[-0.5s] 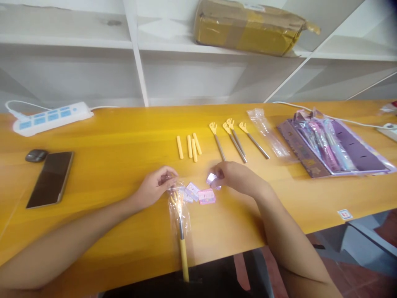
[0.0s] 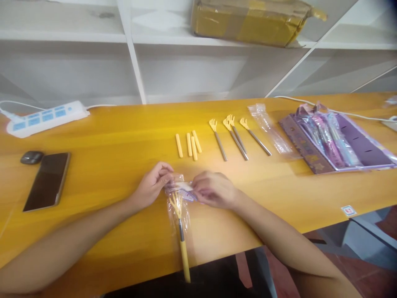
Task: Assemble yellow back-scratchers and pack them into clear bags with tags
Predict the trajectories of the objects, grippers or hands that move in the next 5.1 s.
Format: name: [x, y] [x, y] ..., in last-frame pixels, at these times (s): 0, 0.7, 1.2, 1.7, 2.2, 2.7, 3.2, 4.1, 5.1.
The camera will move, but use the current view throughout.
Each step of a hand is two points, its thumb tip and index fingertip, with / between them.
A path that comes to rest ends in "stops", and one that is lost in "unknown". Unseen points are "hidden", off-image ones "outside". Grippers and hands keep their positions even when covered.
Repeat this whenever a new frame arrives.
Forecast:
small purple paper tag: [185, 187] [184, 170] [188, 167] [188, 166] [186, 168] [185, 173] [183, 181] [184, 182] [181, 184]
left hand: [172, 173]/[171, 174] [176, 186]/[178, 182] [178, 190]/[183, 172] [172, 183]/[183, 168] [167, 174]/[181, 166] [166, 173]/[181, 166] [166, 174]/[181, 166] [167, 175]/[183, 168] [180, 189]/[184, 184]
right hand: [194, 193]/[195, 192] [192, 175]/[192, 171] [196, 174]/[198, 167] [195, 171]/[196, 166] [195, 171]/[195, 167] [195, 173]/[189, 170] [196, 178]/[186, 177] [193, 176]/[192, 164] [189, 189]/[186, 188]

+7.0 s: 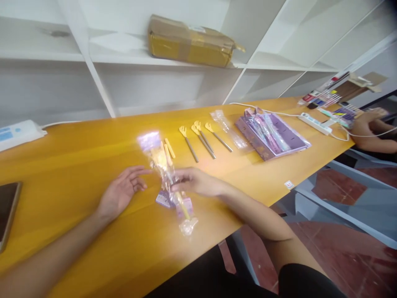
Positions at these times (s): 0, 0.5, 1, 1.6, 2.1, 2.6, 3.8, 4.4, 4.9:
yellow back-scratcher in clear bag: [173, 187] [231, 144] [263, 120] [264, 134] stops
small purple paper tag: [149, 141] [221, 119] [255, 108] [249, 111] stops
telescopic metal shaft with yellow claw: [205, 138] [205, 138] [205, 138] [201, 133] [191, 126] [171, 139] [187, 165] [187, 166] [189, 168]
yellow handle grip: [170, 148] [170, 148] [170, 148] [170, 148] [170, 148] [172, 150] [153, 186] [153, 188] [154, 190]
left hand: [131, 172]/[142, 170] [132, 176]/[147, 173] [136, 178]/[149, 177] [139, 181]/[150, 181] [139, 181]/[150, 182] [139, 181]/[148, 183] [150, 192]/[147, 203] [150, 192]/[149, 203] [153, 192]/[153, 201]

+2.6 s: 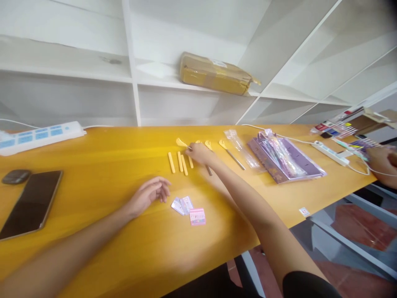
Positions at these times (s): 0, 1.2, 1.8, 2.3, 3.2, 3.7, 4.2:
telescopic metal shaft with yellow claw: [191, 150] [208, 173] [207, 175] [210, 177] [204, 184] [195, 187] [192, 184]
yellow handle grip: [190, 160] [173, 191] [173, 192] [173, 194] [171, 196] [171, 198] [171, 194]
left hand: [163, 183]/[169, 186] [170, 195]/[166, 205] [171, 195]/[167, 206] [174, 195]/[171, 204] [173, 197]/[169, 205] [174, 198]/[169, 207] [172, 195]/[171, 205]
right hand: [187, 151]/[191, 154] [217, 164]/[204, 170] [214, 166]/[203, 176] [214, 170]/[202, 181] [201, 181]/[188, 191] [186, 187]/[175, 196] [207, 173]/[194, 178]

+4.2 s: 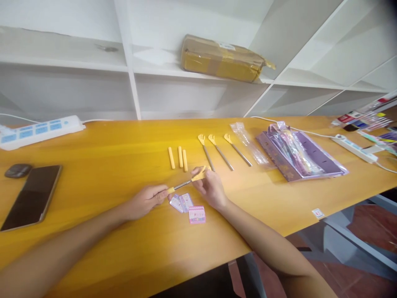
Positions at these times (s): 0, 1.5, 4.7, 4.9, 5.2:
telescopic metal shaft with yellow claw: [189, 181] [187, 191] [229, 181] [224, 183] [203, 171]
yellow handle grip: [168, 191] [166, 197] hidden [151, 185] [141, 180]
right hand: [206, 170]/[193, 174] [197, 192]/[206, 190] [310, 190]/[303, 186] [292, 184]/[285, 179] [259, 165]/[250, 162]

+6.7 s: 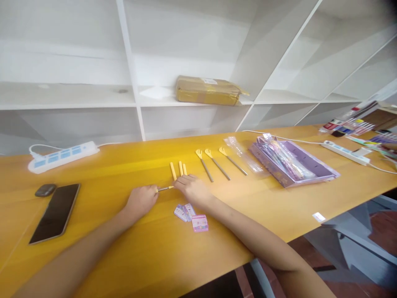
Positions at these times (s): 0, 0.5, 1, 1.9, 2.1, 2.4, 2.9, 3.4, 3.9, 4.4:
telescopic metal shaft with yellow claw: [169, 188] [212, 182] [232, 189] [167, 177] [165, 180] [165, 184] [165, 186] [184, 180] [226, 183] [224, 175]
right hand: [177, 188]/[174, 187] [272, 176]/[258, 174] [305, 187]/[296, 181] [183, 172]/[177, 171] [176, 180]/[171, 179] [173, 184]/[173, 184] [171, 187]/[172, 187] [207, 174]/[210, 176] [295, 176]/[288, 177] [289, 164]/[286, 158]

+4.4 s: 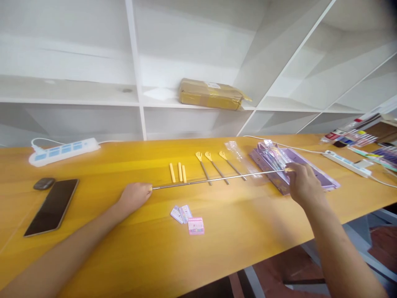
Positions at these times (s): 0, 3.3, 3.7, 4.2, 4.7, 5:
telescopic metal shaft with yellow claw: [222, 179] [155, 167] [126, 161] [150, 166] [153, 166] [157, 167]
yellow handle grip: [150, 190] hidden [132, 185] [143, 193] [144, 188] [145, 187]
clear plastic bag: hidden [162, 183] [162, 172] [159, 183] [149, 169] [151, 178]
left hand: [147, 189]/[146, 195] [154, 180]/[150, 192] [133, 172]/[132, 177] [150, 181]/[154, 180] [158, 189]/[154, 193] [157, 186]/[152, 192]
right hand: [288, 171]/[285, 165] [159, 164]/[160, 166] [165, 159]/[166, 160] [162, 166]/[155, 160] [152, 175]/[151, 171] [156, 169]/[155, 168]

